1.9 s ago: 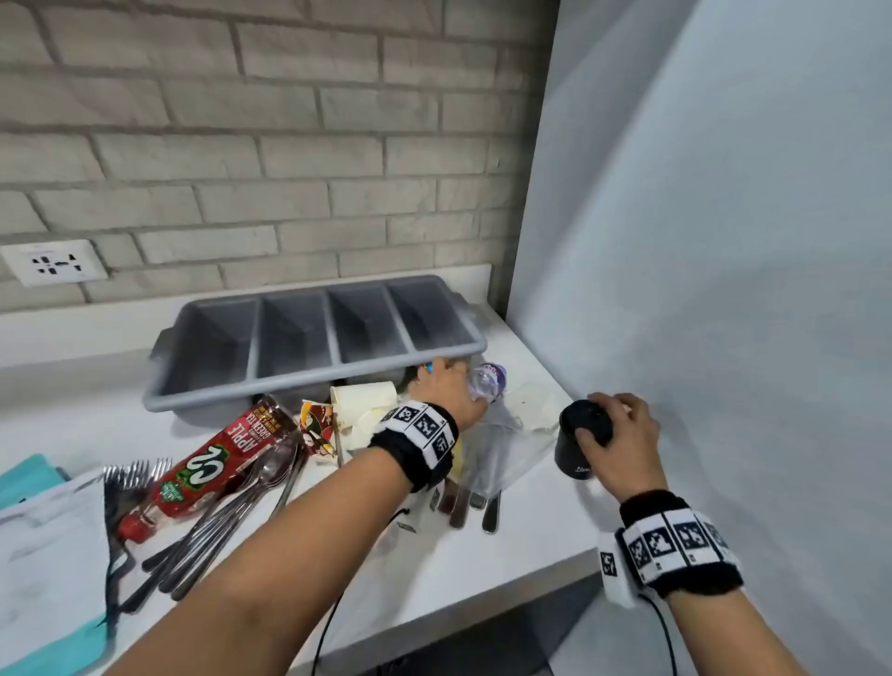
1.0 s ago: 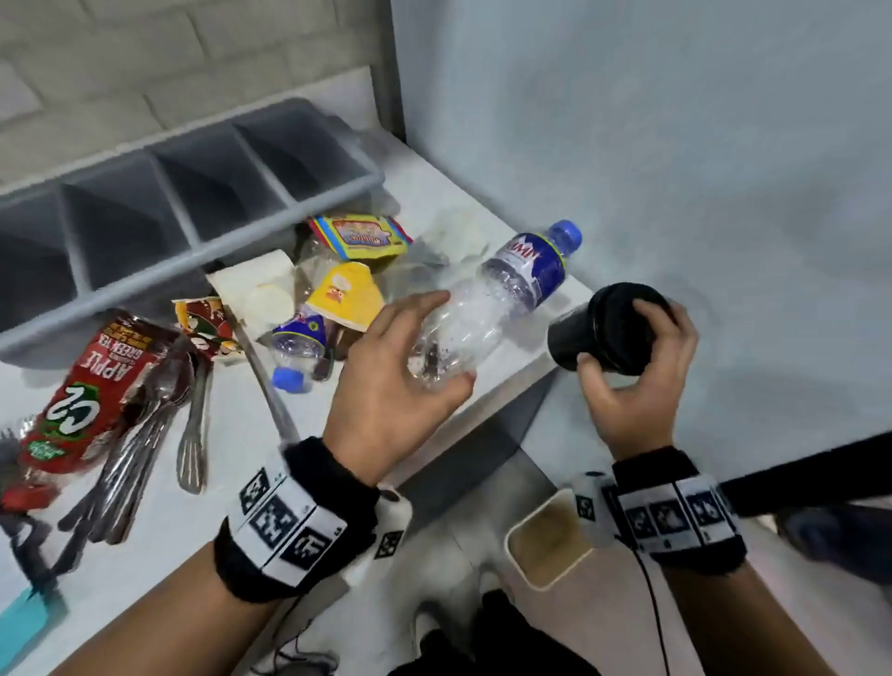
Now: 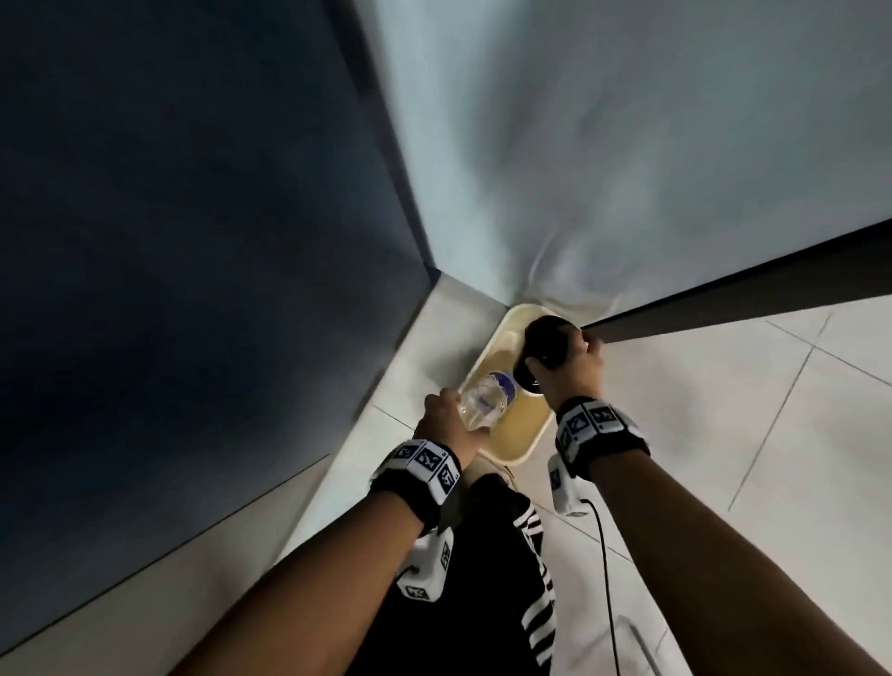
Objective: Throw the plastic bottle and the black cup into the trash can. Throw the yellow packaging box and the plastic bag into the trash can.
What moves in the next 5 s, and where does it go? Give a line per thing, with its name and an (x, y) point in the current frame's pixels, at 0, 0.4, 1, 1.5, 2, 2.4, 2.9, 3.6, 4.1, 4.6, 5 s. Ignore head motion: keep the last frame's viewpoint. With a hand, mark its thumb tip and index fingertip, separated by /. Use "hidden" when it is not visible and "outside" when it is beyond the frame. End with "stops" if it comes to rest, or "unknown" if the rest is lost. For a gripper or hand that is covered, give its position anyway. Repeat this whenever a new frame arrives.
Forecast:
black cup: (544, 348) (517, 354) stops
yellow packaging box: hidden hidden hidden hidden hidden hidden hidden hidden (478, 421) (497, 400) (481, 406)
clear plastic bag: hidden hidden hidden hidden hidden hidden hidden hidden (595, 438) (524, 375) (524, 375)
left hand: (490, 432)/(461, 400) (496, 406)/(474, 378) (454, 442)/(447, 352) unknown
right hand: (530, 362)/(560, 333) (550, 372)/(560, 342) (557, 360)/(524, 321) unknown

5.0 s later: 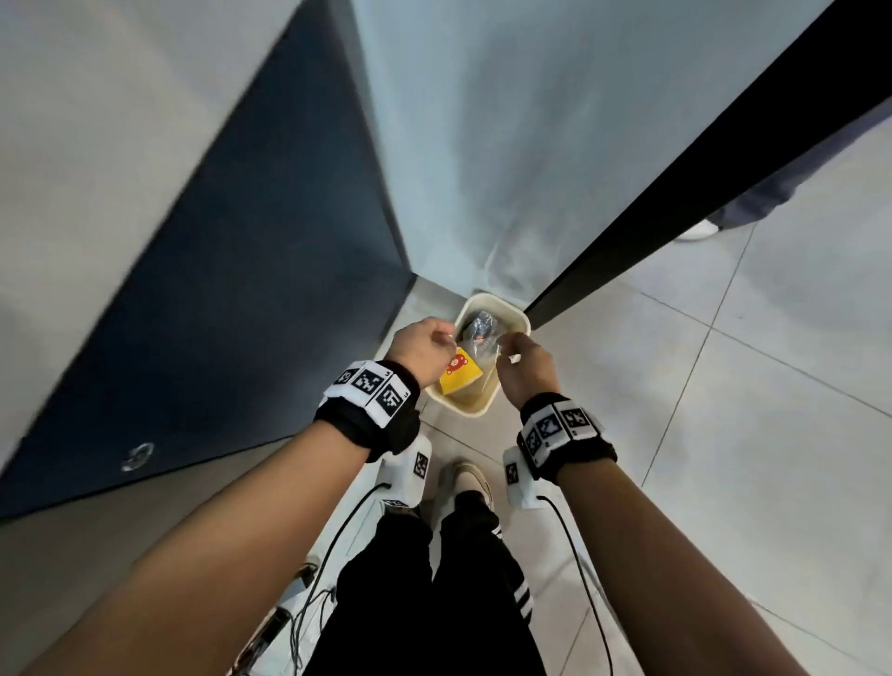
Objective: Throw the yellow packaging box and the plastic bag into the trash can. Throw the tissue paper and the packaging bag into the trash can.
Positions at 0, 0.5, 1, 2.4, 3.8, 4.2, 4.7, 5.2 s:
white tissue paper: outside outside outside outside hidden hidden (515, 313) (491, 373)
colorful yellow snack bag: outside outside outside outside outside hidden (423, 249) (471, 346)
right hand: (504, 351)/(496, 338) (285, 3)/outside outside outside outside outside (554, 311)/(570, 275) (501, 374)/(514, 363)

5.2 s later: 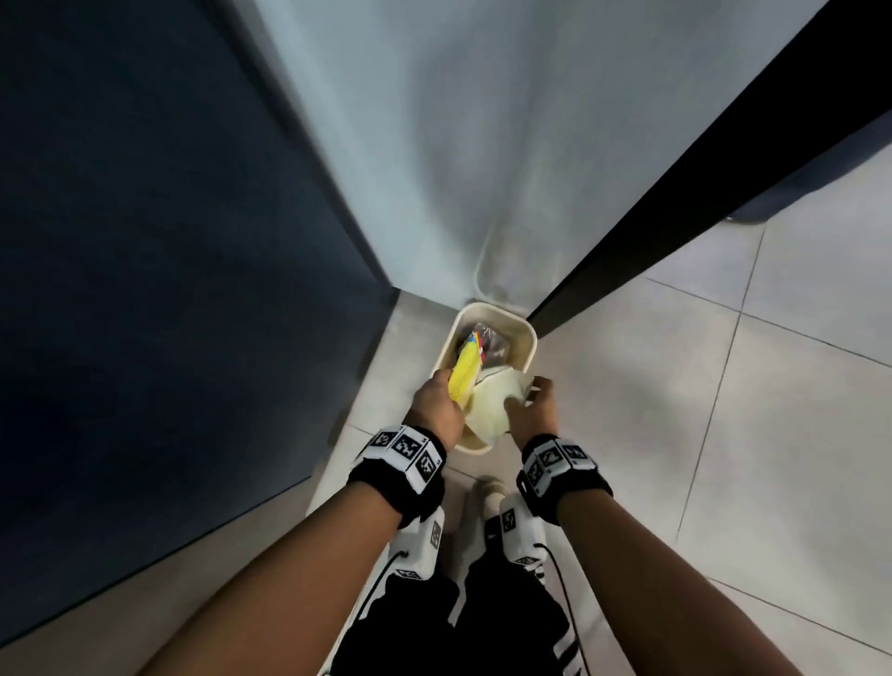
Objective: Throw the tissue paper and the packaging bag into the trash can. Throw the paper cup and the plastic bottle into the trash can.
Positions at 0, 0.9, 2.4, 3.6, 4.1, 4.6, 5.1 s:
white tissue paper: (495, 401) (464, 381) stops
colorful yellow snack bag: (466, 368) (458, 347) stops
white paper cup: hidden hidden hidden hidden hidden (405, 346) (470, 398)
clear plastic bottle with blue cap: hidden hidden hidden hidden hidden (564, 362) (509, 386)
left hand: (447, 403)/(452, 377) (415, 232)/(433, 223) unknown
right hand: (508, 400)/(522, 383) (515, 257)/(488, 236) unknown

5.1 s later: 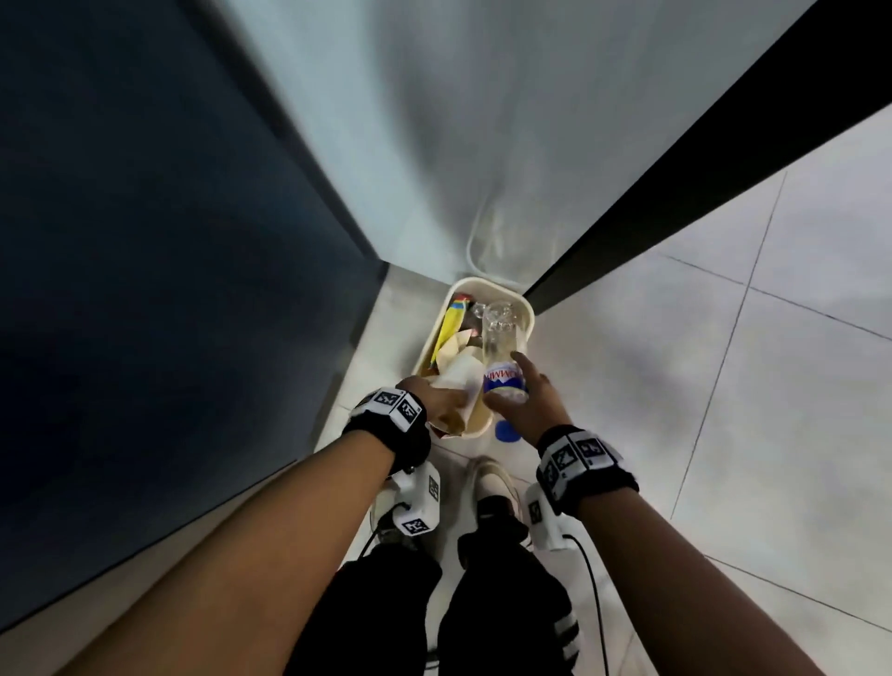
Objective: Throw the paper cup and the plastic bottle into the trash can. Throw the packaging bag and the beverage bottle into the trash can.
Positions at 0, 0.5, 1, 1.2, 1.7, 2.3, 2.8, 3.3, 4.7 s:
clear plastic bottle with blue cap: (503, 368) (462, 372) stops
left hand: (472, 396)/(448, 401) (451, 376)/(447, 374) (271, 361)/(308, 304) unknown
right hand: (484, 397)/(512, 354) (505, 378)/(505, 363) (451, 320)/(398, 270) unknown

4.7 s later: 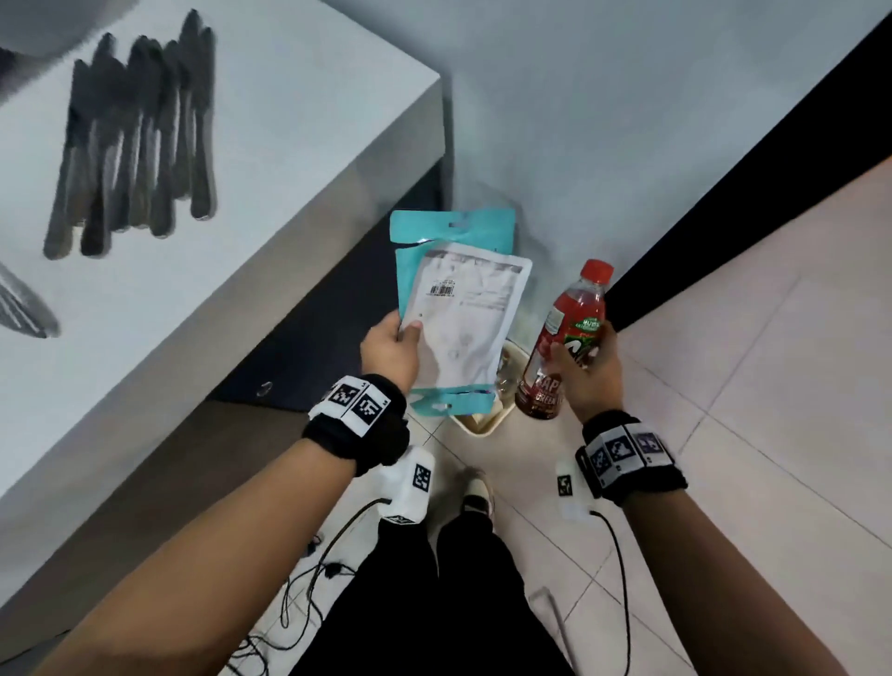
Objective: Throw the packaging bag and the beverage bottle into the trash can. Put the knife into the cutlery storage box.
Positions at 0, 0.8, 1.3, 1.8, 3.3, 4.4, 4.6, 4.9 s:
white and teal packaging bags: (457, 314) (492, 365) (496, 362) (492, 351) hidden hidden hidden hidden
red C2 beverage bottle: (564, 342) (502, 389) (495, 395) (496, 381) hidden hidden hidden hidden
bunch of table knives: (135, 142) hidden hidden hidden (104, 108) (131, 71) (127, 63) (97, 54)
left hand: (415, 324)/(421, 315) (467, 372)/(476, 363) (482, 381)/(479, 384) (480, 361)/(477, 352) (113, 188)/(106, 193) (135, 192)/(134, 179) (118, 181)/(115, 171) (78, 142)/(95, 169)
right hand: (555, 347)/(588, 323) (495, 386)/(520, 382) (496, 384)/(510, 379) (515, 360)/(510, 352) (108, 188)/(206, 142) (176, 109)/(198, 108) (187, 117)/(214, 128) (205, 99)/(198, 111)

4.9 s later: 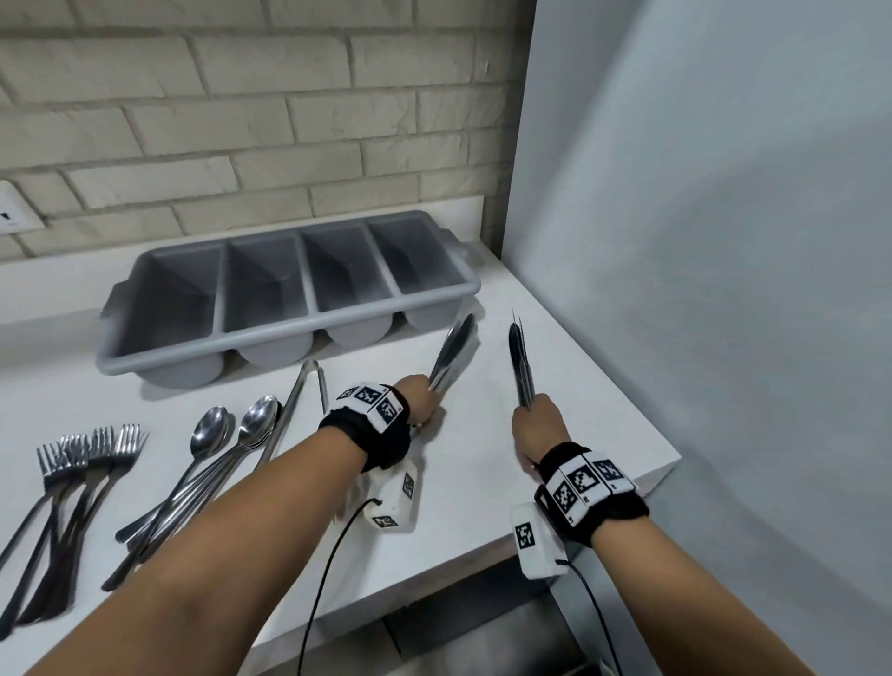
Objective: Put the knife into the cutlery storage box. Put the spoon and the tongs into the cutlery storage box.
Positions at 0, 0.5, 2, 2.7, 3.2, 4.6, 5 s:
bunch of table knives: (485, 374) (430, 353) (200, 326) (217, 315) (206, 306) stops
bunch of metal spoons: (199, 484) (199, 484) (199, 484) (199, 484) (199, 484) (250, 448) (278, 454)
metal tongs: (300, 411) (300, 411) (300, 411) (300, 411) (300, 411) (297, 447) (320, 441)
left hand: (434, 400)/(433, 417) (451, 352)/(466, 387) (172, 303)/(170, 308) (175, 324)/(187, 335) (172, 314)/(188, 301) (229, 501)/(220, 482) (272, 487)/(275, 499)
right hand: (522, 411)/(518, 420) (455, 399)/(440, 385) (138, 326)/(140, 328) (176, 332)/(188, 326) (212, 330)/(221, 321) (265, 481)/(340, 433) (268, 502)/(364, 430)

